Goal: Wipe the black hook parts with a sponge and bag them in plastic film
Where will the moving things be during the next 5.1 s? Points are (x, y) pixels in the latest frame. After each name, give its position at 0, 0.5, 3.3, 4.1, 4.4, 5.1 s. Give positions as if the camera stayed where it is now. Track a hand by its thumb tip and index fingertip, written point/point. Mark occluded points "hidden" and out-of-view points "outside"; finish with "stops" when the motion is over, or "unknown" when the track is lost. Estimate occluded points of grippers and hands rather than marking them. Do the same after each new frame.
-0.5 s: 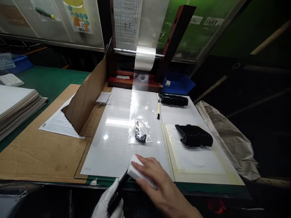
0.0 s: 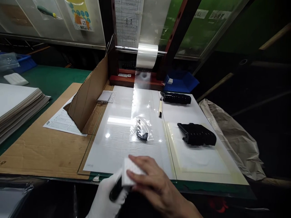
white sponge: (130, 172) (117, 187) (116, 124) stops
black hook part: (116, 190) hidden hidden (164, 173) (157, 164) (142, 121)
right hand: (127, 202)/(116, 188) (124, 202)/(111, 194) unknown

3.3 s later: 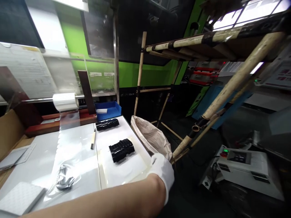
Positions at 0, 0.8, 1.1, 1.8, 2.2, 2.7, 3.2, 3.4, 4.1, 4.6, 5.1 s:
black hook part: (64, 180) (64, 180) (64, 180) (64, 180) (64, 180) (55, 212) stops
black hook part: hidden (72, 217) (67, 213) (67, 165) (67, 165) (67, 185) (67, 185) (66, 183) (69, 182) stops
cream-handled craft knife: (93, 139) (93, 139) (93, 139) (93, 139) (93, 139) (93, 139) (93, 139) (93, 139) (94, 139) (71, 148) (76, 148)
clear plastic film sheet: (65, 170) (65, 170) (65, 170) (65, 170) (65, 177) (65, 196) (68, 195) (67, 192) (71, 191) stops

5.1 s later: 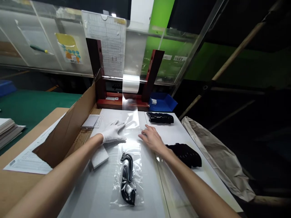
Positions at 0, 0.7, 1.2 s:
cream-handled craft knife: (135, 132) (155, 139) (155, 139)
left hand: (124, 138)/(126, 126) (128, 157)/(131, 156) (122, 181)/(123, 185)
right hand: (140, 135)/(141, 132) (144, 162)/(143, 148) (143, 169)/(134, 167)

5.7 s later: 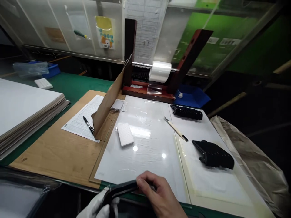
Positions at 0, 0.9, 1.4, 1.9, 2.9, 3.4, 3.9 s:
white sponge: (126, 134) (139, 196) (133, 211) (133, 206) (130, 187) (139, 180) (146, 179)
black hook part: (119, 190) (142, 174) (135, 182) (132, 187) (120, 211) (125, 200) (130, 198)
right hand: (138, 172)/(137, 184) (145, 191)/(143, 168) (140, 205)/(138, 180) (135, 211)/(129, 199) (139, 193)/(129, 182) (147, 193)/(133, 183) (149, 197)/(138, 178)

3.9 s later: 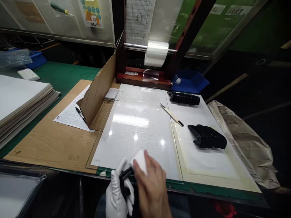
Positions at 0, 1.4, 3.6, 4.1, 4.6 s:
white sponge: (140, 162) (134, 169) (135, 169) (131, 164) (124, 163)
black hook part: (125, 180) (120, 179) (118, 184) (113, 185) (113, 188)
left hand: (115, 168)/(124, 161) (121, 169)/(123, 172) (130, 175)/(130, 175) (125, 176)/(128, 177) (121, 178)/(125, 174)
right hand: (142, 178)/(131, 162) (135, 179)/(135, 160) (129, 188)/(120, 180) (128, 182)/(117, 174) (126, 181)/(117, 168)

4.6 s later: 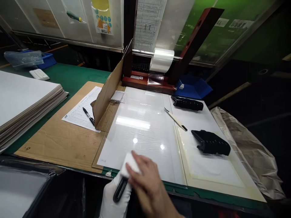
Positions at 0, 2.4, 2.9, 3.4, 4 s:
white sponge: (130, 165) (122, 125) stops
black hook part: (121, 189) hidden (141, 146) (149, 144) (159, 140)
roll of clear plastic film: (162, 61) (162, 61) (162, 61) (163, 60) (175, 54)
left hand: (129, 179)/(132, 176) outside (152, 141)/(147, 139) unknown

